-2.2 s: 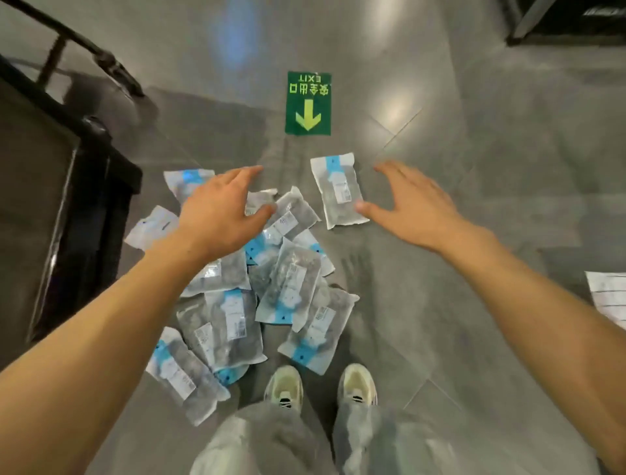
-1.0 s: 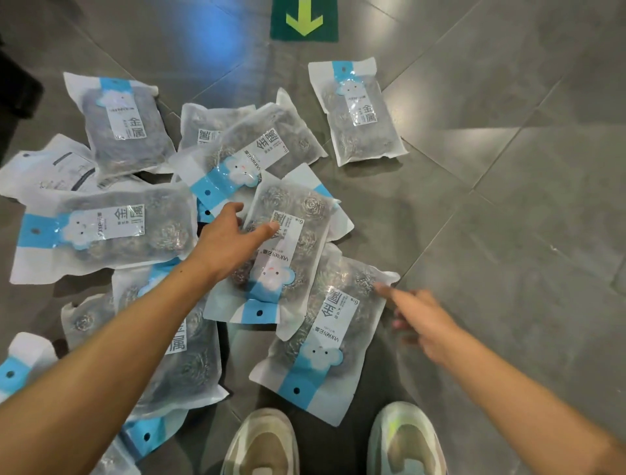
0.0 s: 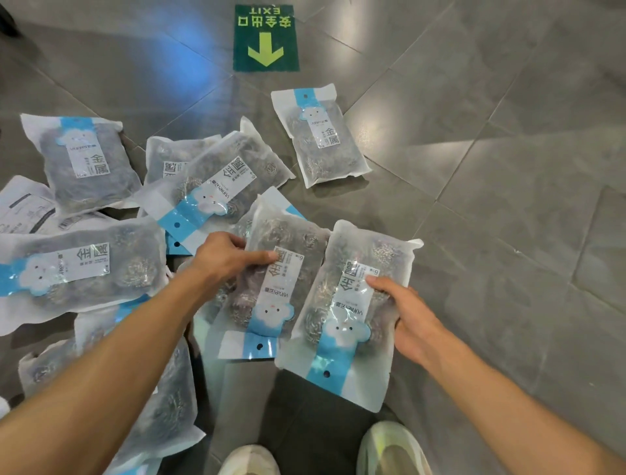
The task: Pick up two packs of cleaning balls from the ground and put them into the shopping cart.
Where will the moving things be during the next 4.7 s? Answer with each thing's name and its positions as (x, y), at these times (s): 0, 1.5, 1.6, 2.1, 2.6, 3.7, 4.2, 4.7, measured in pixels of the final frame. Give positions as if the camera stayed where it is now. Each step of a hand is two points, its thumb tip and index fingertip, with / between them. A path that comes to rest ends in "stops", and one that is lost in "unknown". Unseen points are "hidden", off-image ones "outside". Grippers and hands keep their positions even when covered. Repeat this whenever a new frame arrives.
white and blue pack of steel cleaning balls: (272, 286) outside hidden hidden hidden hidden hidden hidden

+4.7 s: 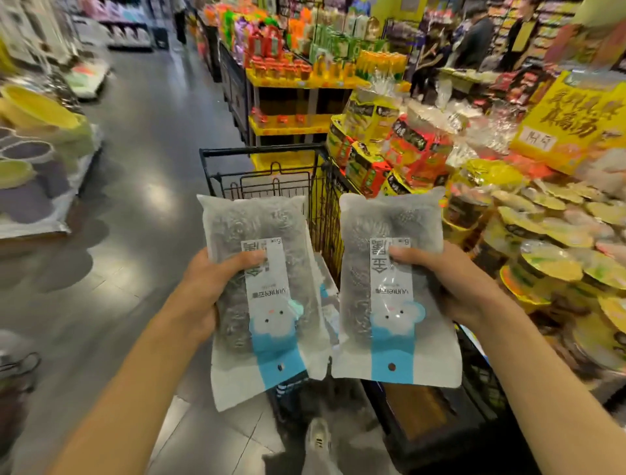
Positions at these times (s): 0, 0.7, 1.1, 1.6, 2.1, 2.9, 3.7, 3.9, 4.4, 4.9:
white and blue pack of steel cleaning balls: (264, 299) (279, 232) (277, 261) (274, 280) (271, 286) (273, 290) (273, 290) hidden hidden hidden
white and blue pack of steel cleaning balls: (393, 288) (337, 231) (320, 260) (312, 279) (313, 281) (313, 283) (313, 283) hidden hidden hidden
left hand: (264, 256)/(261, 245) (281, 204)/(273, 203) (279, 239)/(273, 238) (277, 262)/(273, 259) (273, 268)/(263, 265) (282, 206)/(280, 191) (413, 238)/(426, 211) (544, 363)/(582, 321) unknown
right hand: (391, 253)/(384, 242) (330, 200)/(327, 197) (311, 239)/(310, 236) (301, 259)/(303, 257) (309, 259)/(315, 247) (318, 209)/(317, 197) (436, 257)/(482, 236) (590, 432)/outside unknown

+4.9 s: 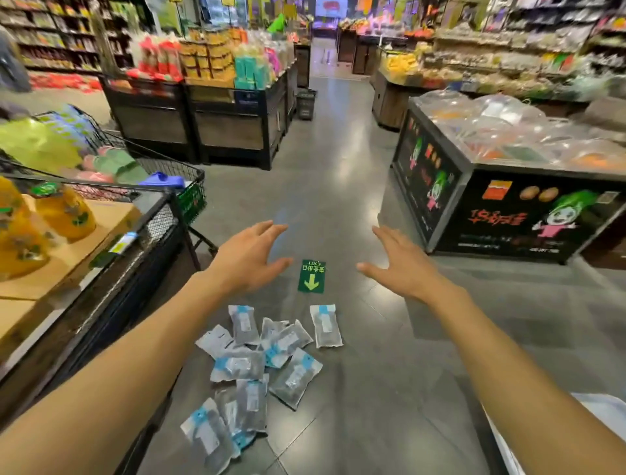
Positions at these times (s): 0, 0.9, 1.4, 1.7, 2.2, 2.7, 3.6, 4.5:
white and blue pack of steel cleaning balls: (252, 402) (252, 402) (252, 402) (252, 402) (252, 402) (251, 407) (259, 393) (209, 182)
white and blue pack of steel cleaning balls: (295, 378) (295, 378) (295, 378) (295, 378) (295, 378) (293, 375) (296, 383) (304, 181)
left hand: (291, 258)/(284, 222) (269, 324)/(266, 308) (268, 375)/(264, 357) (267, 376)/(264, 358) (254, 381)/(248, 367) (250, 394)/(242, 393) (259, 390)/(255, 380) (212, 169)/(211, 163)
right hand: (356, 263)/(374, 225) (292, 323)/(304, 306) (293, 372)/(302, 354) (290, 373)/(301, 356) (294, 380)/(299, 378) (287, 375)/(290, 373) (293, 387)/(292, 379) (302, 177)/(298, 169)

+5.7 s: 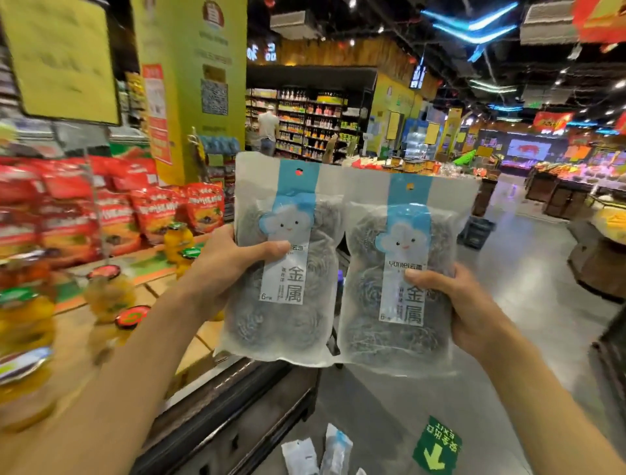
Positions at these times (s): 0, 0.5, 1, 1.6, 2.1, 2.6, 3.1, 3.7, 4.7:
white and blue pack of steel cleaning balls: (286, 260) outside hidden hidden hidden hidden hidden hidden hidden
white and blue pack of steel cleaning balls: (403, 272) (179, 348) hidden hidden hidden hidden hidden hidden hidden
left hand: (290, 247)/(284, 229) outside unknown
right hand: (403, 279)/(395, 258) (193, 351)/(165, 322) unknown

